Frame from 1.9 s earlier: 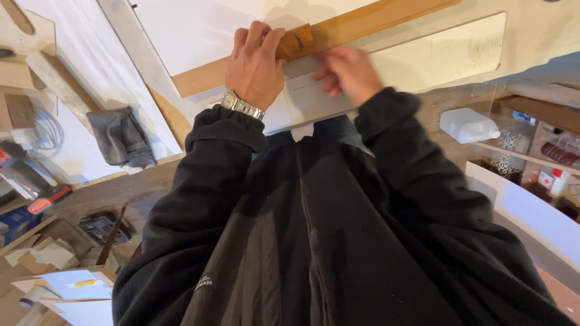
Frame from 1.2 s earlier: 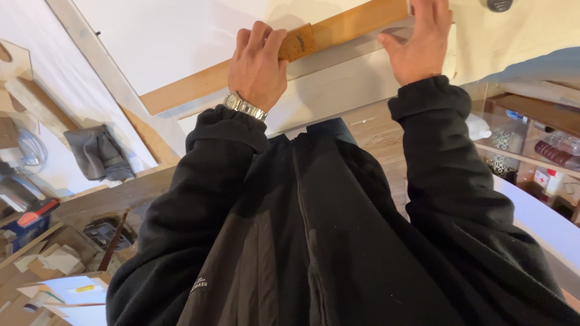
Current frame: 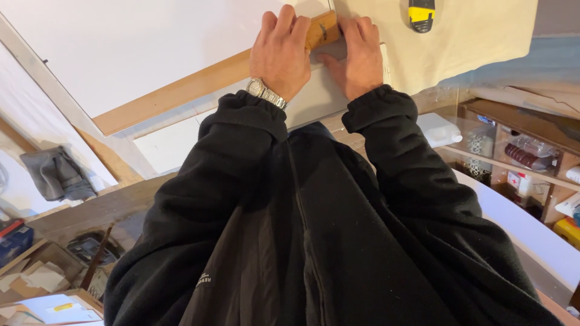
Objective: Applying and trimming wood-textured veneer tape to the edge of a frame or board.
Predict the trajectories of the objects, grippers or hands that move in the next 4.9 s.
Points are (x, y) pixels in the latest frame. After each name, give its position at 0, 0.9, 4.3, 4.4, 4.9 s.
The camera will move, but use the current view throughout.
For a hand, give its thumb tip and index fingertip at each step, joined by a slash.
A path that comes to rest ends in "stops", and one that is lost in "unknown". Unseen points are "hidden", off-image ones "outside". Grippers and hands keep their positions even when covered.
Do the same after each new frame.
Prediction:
small wooden block: (322, 31) (321, 35) hidden hidden (553, 7)
white-backed picture frame: (172, 43) (172, 43) (172, 43) (172, 43) (193, 22)
left hand: (302, 49)/(304, 26) (301, 48)/(307, 27) outside outside outside
right hand: (323, 60)/(337, 23) (333, 45)/(329, 13) (178, 142)/(188, 143) (183, 137)/(194, 139) (225, 117)/(225, 128)

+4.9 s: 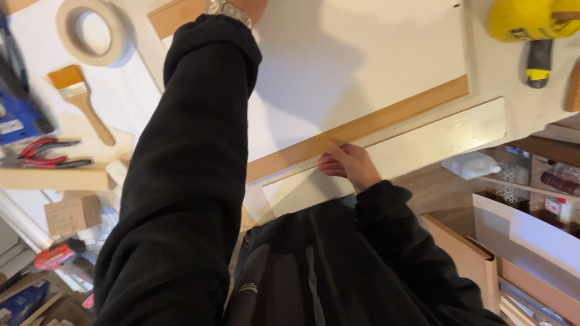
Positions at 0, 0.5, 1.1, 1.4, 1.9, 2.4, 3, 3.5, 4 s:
white-backed picture frame: (326, 68) (317, 72) (305, 16) (303, 13) (329, 110) stops
roll of brown tape: hidden hidden outside outside outside outside (352, 175) (291, 159) (290, 162)
left hand: (143, 32)/(144, 58) outside/(149, 7) (179, 22)/(194, 34) (190, 28)/(199, 35) (168, 44)/(176, 47) (255, 101)/(237, 87) (317, 164)/(312, 148) (256, 151)/(246, 142) (258, 151)/(244, 141)
right hand: (333, 145)/(327, 155) (329, 155)/(330, 151) (383, 10)/outside outside unknown

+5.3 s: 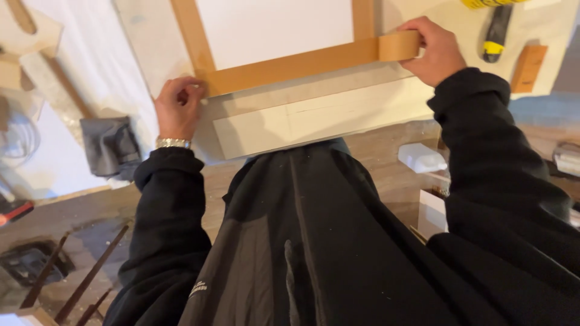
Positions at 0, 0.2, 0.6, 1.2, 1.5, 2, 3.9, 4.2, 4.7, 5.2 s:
roll of brown tape: (399, 46) (403, 43) (400, 45) (390, 50) (436, 47) (450, 62) (541, 34) stops
yellow and black utility knife: (496, 34) (496, 34) (496, 34) (496, 34) (496, 34) (496, 34) (470, 25) (472, 19) (528, 116) outside
left hand: (200, 90)/(199, 84) (199, 88)/(199, 84) (202, 90)/(201, 85) (200, 88)/(199, 84) (198, 88)/(194, 87) (372, 119)/(377, 88) (449, 109)/(452, 93) (450, 115)/(454, 95) (454, 112)/(459, 93) (459, 114)/(463, 92)
right hand: (399, 56)/(403, 30) (399, 53)/(405, 28) (399, 54)/(403, 31) (399, 56)/(403, 32) (431, 54)/(443, 30) (458, 60)/(433, 54) outside outside (561, 105)/(518, 109) outside

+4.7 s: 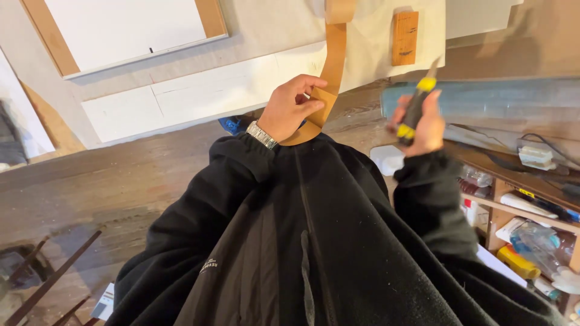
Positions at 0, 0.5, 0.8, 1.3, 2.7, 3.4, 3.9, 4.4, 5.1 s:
cut strip of brown tape: hidden hidden hidden hidden (312, 112) (294, 118) (308, 95) (241, 121) (198, 115)
yellow and black utility knife: (416, 107) (455, 106) (399, 128) (373, 108) (499, 36) (417, 4) stops
left hand: (320, 105)/(322, 85) (323, 106)/(323, 84) (324, 106)/(319, 80) (322, 108)/(307, 70) (315, 110)/(315, 100) (301, 103)/(300, 98) (247, 137)/(245, 125) (244, 129)/(254, 108) (202, 100)/(204, 99)
right hand: (442, 93)/(407, 100) (478, 98)/(453, 98) (389, 129)/(385, 127) (374, 121)/(384, 114) (493, 29)/(485, 21) (301, 104)/(308, 85) (387, 48)/(386, 54) (263, 135)/(257, 95) (223, 108)/(219, 113)

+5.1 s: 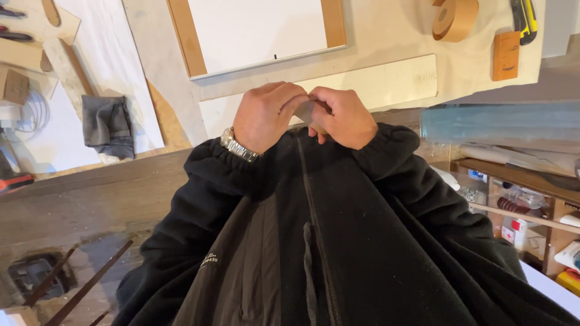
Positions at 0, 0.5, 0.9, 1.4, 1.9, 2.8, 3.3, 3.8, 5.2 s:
cut strip of brown tape: (304, 109) (267, 87) (276, 97) (311, 110) (316, 107) (301, 102) stops
yellow and black utility knife: (524, 18) (524, 18) (524, 18) (524, 18) (524, 18) hidden hidden hidden (307, 86)
left hand: (300, 97)/(301, 96) (183, 56)/(188, 56) (182, 86)/(187, 86) (237, 120)/(236, 117) (251, 120)/(242, 110) (282, 94)/(273, 115) (287, 98)/(281, 119) (292, 97)/(284, 117) (306, 94)/(314, 91)
right hand: (313, 106)/(306, 111) (341, 106)/(335, 110) (370, 104)/(367, 99) (380, 100)/(387, 85) (379, 96)/(391, 83) outside unknown

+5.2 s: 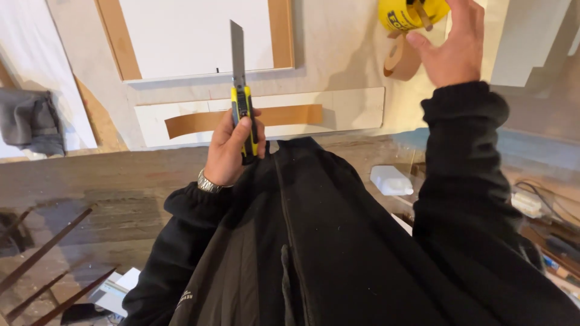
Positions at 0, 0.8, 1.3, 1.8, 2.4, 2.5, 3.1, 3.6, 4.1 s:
yellow and black utility knife: (243, 113) (196, 117) (176, 114) (140, 120) (156, 148) (157, 152) stops
yellow plastic tub: (412, 14) (339, 0) (339, 8) (338, 17) hidden hidden hidden hidden hidden
foam brush with wooden handle: (421, 14) (421, 14) hidden hidden hidden hidden (261, 108) (253, 127) (379, 114)
left hand: (247, 118)/(258, 112) (197, 120)/(208, 113) (174, 119)/(186, 113) (135, 136)/(138, 119) (151, 164)/(142, 140) (152, 169)/(145, 145) (154, 171)/(151, 150) stops
right hand: (414, 34)/outside (340, 2)/outside unknown

